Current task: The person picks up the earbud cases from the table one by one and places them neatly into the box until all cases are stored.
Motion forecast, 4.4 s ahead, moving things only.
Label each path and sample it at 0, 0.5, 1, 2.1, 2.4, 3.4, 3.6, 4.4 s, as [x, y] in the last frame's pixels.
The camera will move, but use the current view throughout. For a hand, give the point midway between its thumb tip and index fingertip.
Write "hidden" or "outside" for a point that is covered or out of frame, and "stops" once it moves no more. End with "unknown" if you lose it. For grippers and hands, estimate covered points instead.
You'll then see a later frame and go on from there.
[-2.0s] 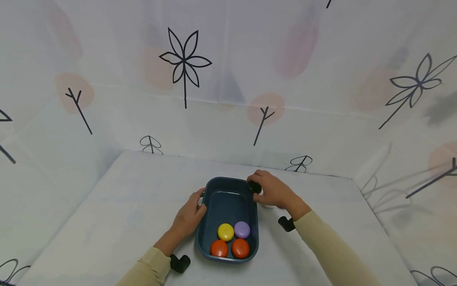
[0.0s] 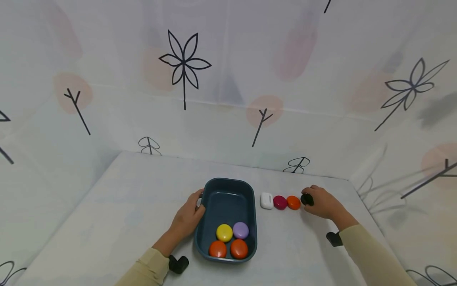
right hand: [311, 202] [311, 205] [311, 207] [301, 197] [296, 197] [273, 201] [267, 203] [249, 218]

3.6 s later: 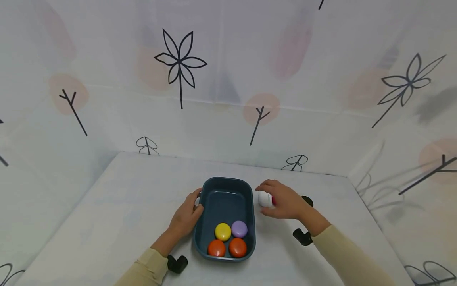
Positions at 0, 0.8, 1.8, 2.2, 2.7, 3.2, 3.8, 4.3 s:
lavender earbud case: [239, 229] [239, 229] [239, 229] [239, 229] [238, 226] [236, 223] [240, 210] [253, 197]
right hand: [265, 201] [247, 216] [243, 231] [242, 232] [241, 231] [240, 227] [245, 213] [258, 200]

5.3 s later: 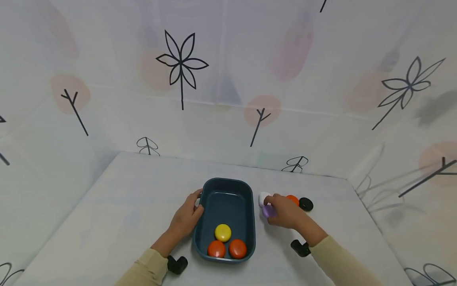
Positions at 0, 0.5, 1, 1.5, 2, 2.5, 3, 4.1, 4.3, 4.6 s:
right hand: [273, 214] [271, 219] [269, 218] [268, 213] [263, 204] [255, 206] [245, 215] [225, 235] stops

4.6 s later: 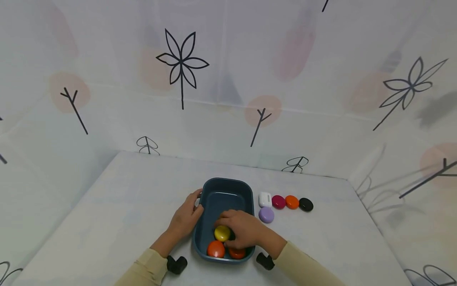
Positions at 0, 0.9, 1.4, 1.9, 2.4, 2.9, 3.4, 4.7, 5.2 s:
yellow earbud case: [222, 233] [222, 233] [223, 229] [223, 225] [229, 217] [242, 208] [259, 204] [281, 212] [281, 214]
right hand: [224, 237] [225, 237] [225, 233] [226, 228] [232, 219] [245, 211] [262, 206] [285, 214] [285, 215]

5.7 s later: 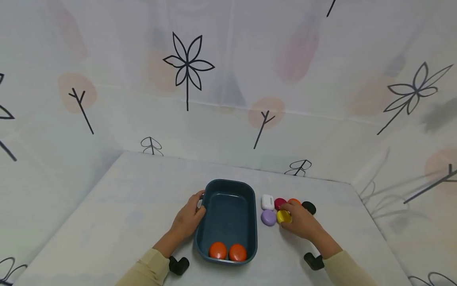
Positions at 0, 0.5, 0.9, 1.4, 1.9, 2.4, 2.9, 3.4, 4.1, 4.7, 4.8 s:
right hand: [287, 219] [287, 218] [279, 213] [269, 210] [261, 218] [251, 230] [243, 244] [241, 253] stops

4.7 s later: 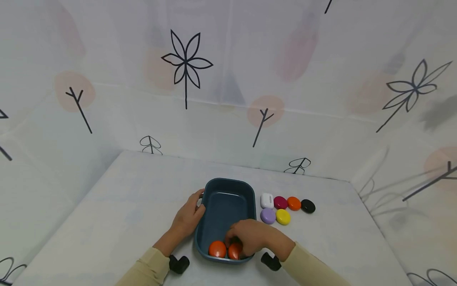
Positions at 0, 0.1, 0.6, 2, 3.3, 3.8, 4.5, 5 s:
red-orange earbud case: [236, 251] [236, 251] [236, 250] [238, 240] [284, 207] [297, 209] [300, 215] [298, 215]
right hand: [240, 253] [240, 253] [241, 253] [242, 242] [290, 207] [303, 209] [305, 215] [303, 215]

